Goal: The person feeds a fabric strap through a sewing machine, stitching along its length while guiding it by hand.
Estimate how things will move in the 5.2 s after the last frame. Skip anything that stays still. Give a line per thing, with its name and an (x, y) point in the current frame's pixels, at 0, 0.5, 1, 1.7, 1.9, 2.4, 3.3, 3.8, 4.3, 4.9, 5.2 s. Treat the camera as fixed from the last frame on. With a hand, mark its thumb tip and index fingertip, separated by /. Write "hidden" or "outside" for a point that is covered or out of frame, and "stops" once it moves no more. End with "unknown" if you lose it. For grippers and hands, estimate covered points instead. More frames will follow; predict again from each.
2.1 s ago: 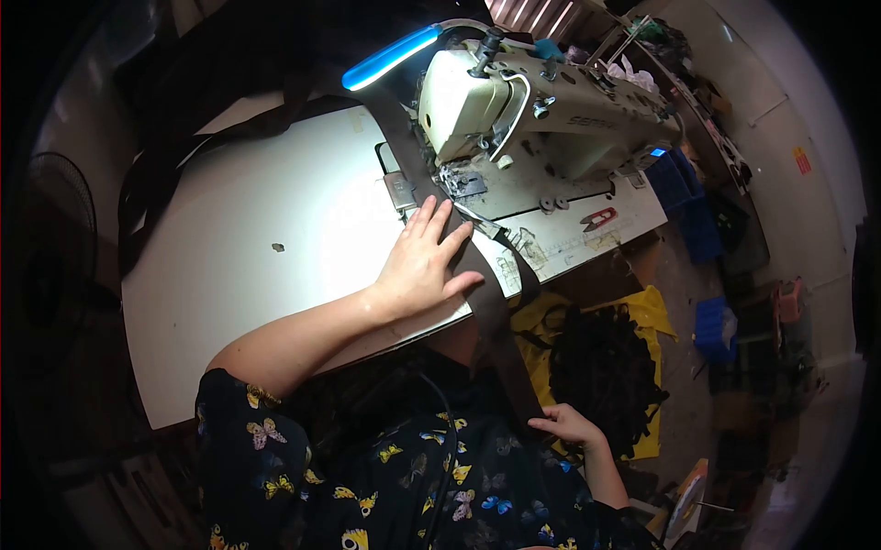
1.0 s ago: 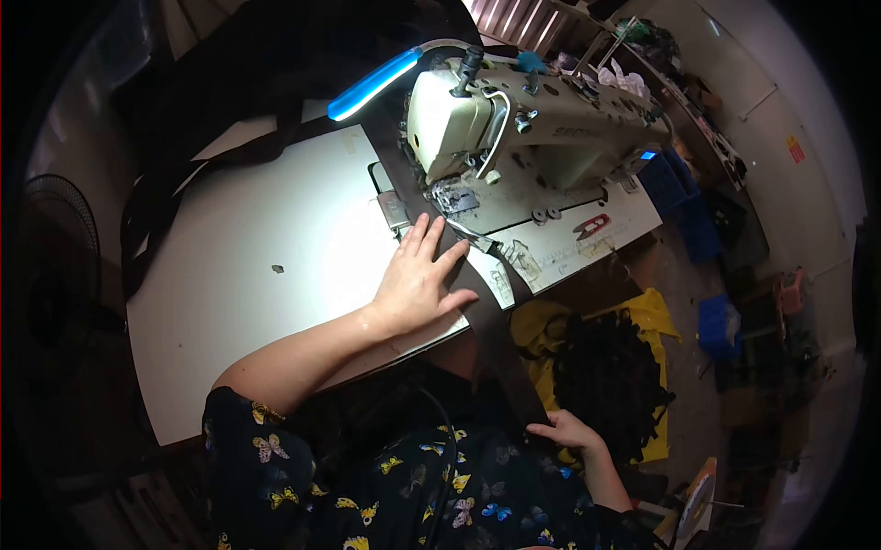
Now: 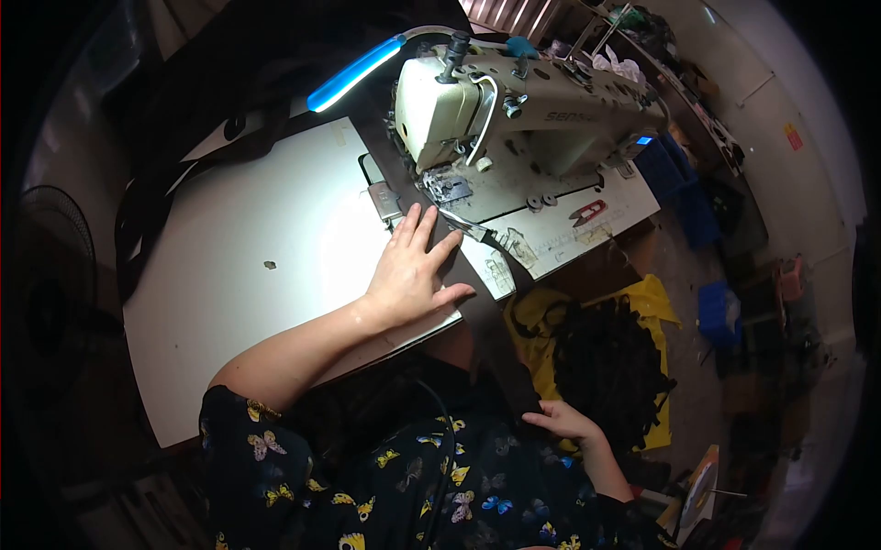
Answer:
wide dark brown fabric strap: (478, 305) (471, 294) (478, 292) (472, 291) (451, 283) (473, 300) (474, 295) (477, 291) (479, 288) (481, 300) (475, 307)
right hand: (525, 415)/(523, 422) (521, 410)/(517, 416) (532, 428)/(527, 425) (555, 382)/(550, 372) (504, 404)/(507, 403) (602, 397)/(601, 384) (532, 343)/(553, 319) (647, 399)/(652, 398) (556, 356)/(557, 348) (577, 471)/(573, 473) (561, 478)/(567, 485)

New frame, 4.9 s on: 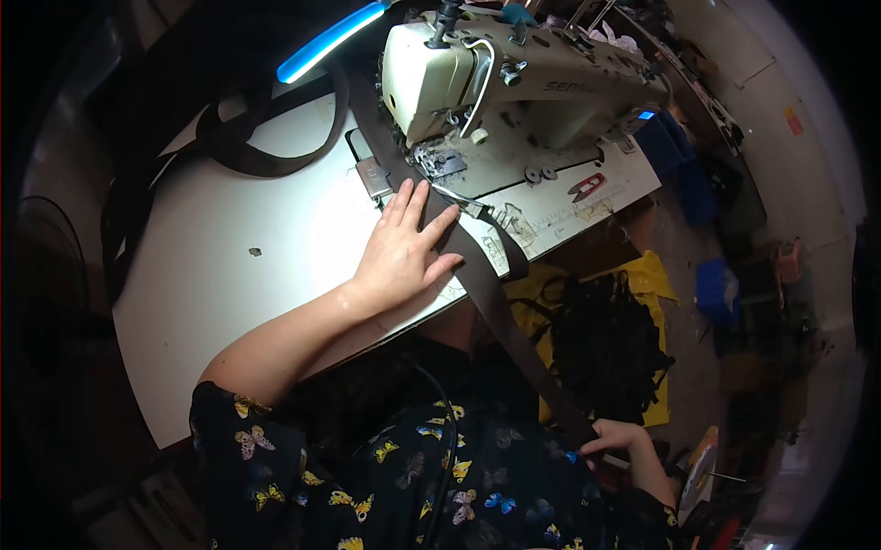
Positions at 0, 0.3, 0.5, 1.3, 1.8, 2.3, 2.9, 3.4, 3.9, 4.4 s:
right hand: (579, 455)/(575, 456) (563, 461)/(569, 468) (560, 460)/(555, 466) (557, 454)/(552, 462) (559, 460)/(551, 460) (557, 453)/(550, 453) (556, 451)/(555, 456) (555, 444)/(553, 453) (555, 444)/(552, 451) (552, 442)/(545, 446)

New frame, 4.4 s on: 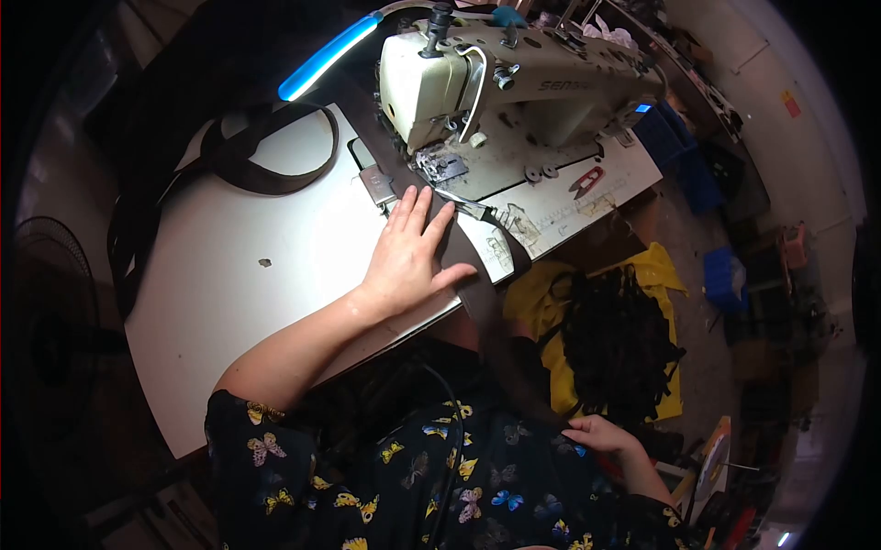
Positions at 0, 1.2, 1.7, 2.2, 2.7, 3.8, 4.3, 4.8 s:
narrow black binding tape: (519, 254) (519, 254) (539, 240) (517, 255) stops
left hand: (456, 256)/(449, 204) (466, 275)/(453, 214) (451, 253)/(453, 211) (460, 260)/(453, 210) stops
right hand: (564, 437)/(558, 441) (494, 303)/(505, 284) (598, 336)/(593, 330) (587, 448)/(583, 449) (593, 475)/(588, 479) (571, 445)/(566, 440) (582, 455)/(583, 455) (567, 419)/(562, 417)

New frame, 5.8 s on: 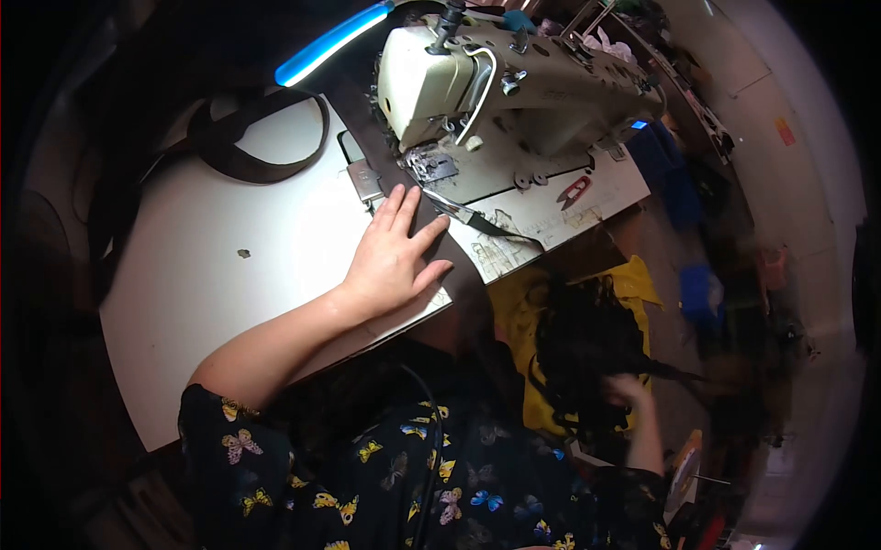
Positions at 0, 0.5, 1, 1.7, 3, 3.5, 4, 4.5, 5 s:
wide dark brown fabric strap: (463, 278) (464, 291) (465, 301) (460, 290) (461, 291) (461, 290) (461, 293) (460, 298) (464, 291)
narrow black binding tape: (529, 242) (504, 261) (504, 261) (504, 261) (504, 261) (504, 261) (504, 261) (504, 261) (530, 262)
right hand: (608, 386)/(609, 389) (546, 449)/(547, 452) (654, 361)/(620, 321) (560, 454)/(552, 449) (549, 462)/(541, 455) (545, 454)/(537, 456) (541, 440)/(537, 445) (511, 383)/(504, 381) (599, 332)/(602, 319)

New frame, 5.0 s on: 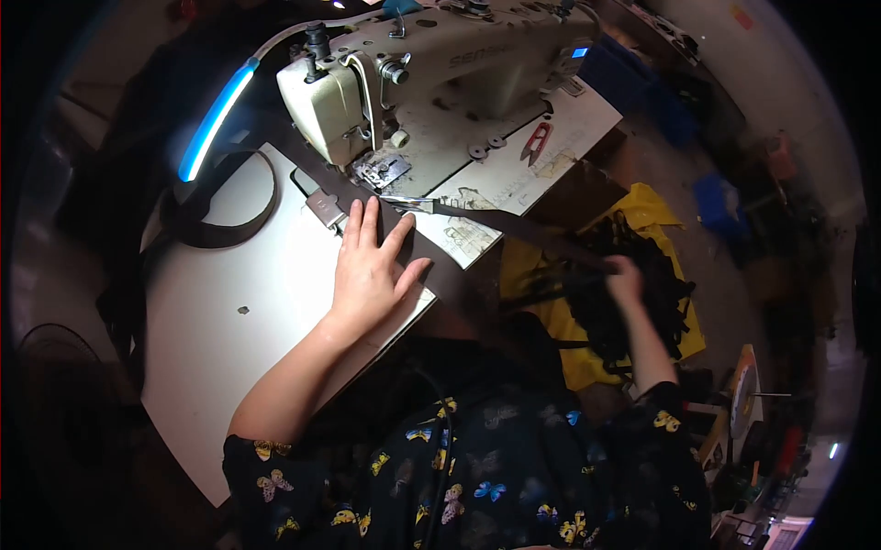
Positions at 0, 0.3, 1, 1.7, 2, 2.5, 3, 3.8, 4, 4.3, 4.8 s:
narrow black binding tape: (516, 227) (518, 221) (489, 239) stops
right hand: (615, 273)/(614, 259) (741, 279)/(742, 285) (598, 409)/(592, 409) (607, 428)/(600, 426) (603, 424)/(600, 425) (595, 422)/(593, 425) (587, 412)/(581, 414) (587, 409)/(578, 410) (581, 397)/(570, 403) (515, 262)/(542, 233) (707, 366)/(710, 366)

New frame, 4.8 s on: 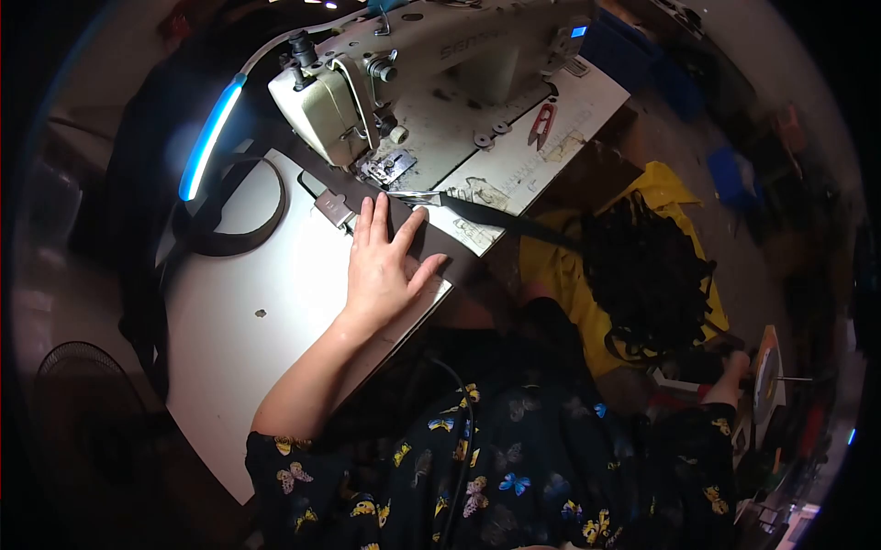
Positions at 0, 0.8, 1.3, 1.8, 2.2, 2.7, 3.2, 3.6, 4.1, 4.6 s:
narrow black binding tape: (509, 223) (491, 231) stops
right hand: (729, 348)/(733, 349) (613, 408)/(615, 405) (594, 370)/(580, 373) (594, 375)/(569, 354) (604, 401)/(609, 394) (605, 409)/(600, 402) (585, 385)/(593, 384) (584, 381)/(587, 382) (588, 398)/(595, 398) (603, 417)/(607, 415)

